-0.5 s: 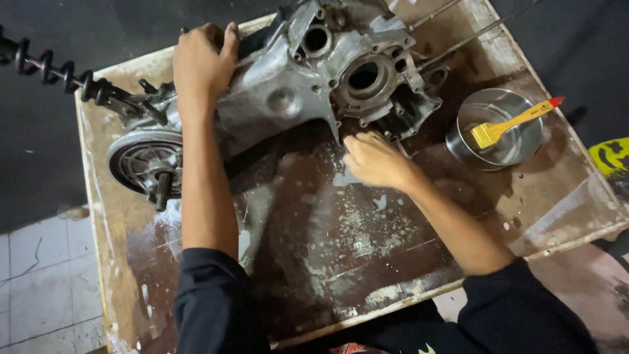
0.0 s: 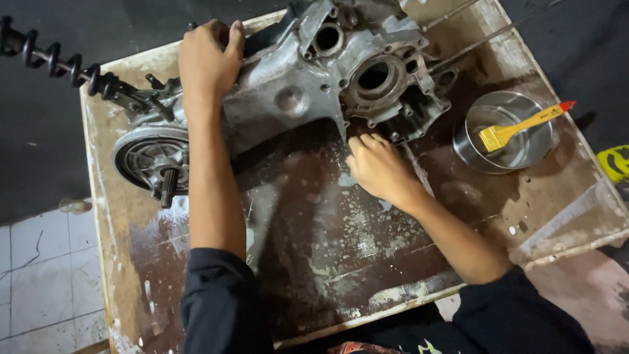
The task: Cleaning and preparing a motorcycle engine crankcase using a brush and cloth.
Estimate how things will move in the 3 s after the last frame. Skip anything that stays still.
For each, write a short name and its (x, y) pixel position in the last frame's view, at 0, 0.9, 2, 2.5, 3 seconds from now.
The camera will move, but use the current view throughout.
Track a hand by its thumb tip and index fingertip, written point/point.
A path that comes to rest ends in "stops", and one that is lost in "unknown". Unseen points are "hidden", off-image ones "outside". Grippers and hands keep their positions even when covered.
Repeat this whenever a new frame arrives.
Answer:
small thin cleaning brush: hidden hidden hidden (403, 103) (442, 135)
left hand: (238, 25)/(226, 37) (221, 42)/(213, 57) (302, 87)/(249, 48) (308, 90)/(251, 44) (311, 91)/(260, 47)
right hand: (356, 157)/(358, 152) (385, 117)/(388, 113) (388, 129)/(388, 110) (386, 129)/(388, 108) (455, 143)/(456, 138)

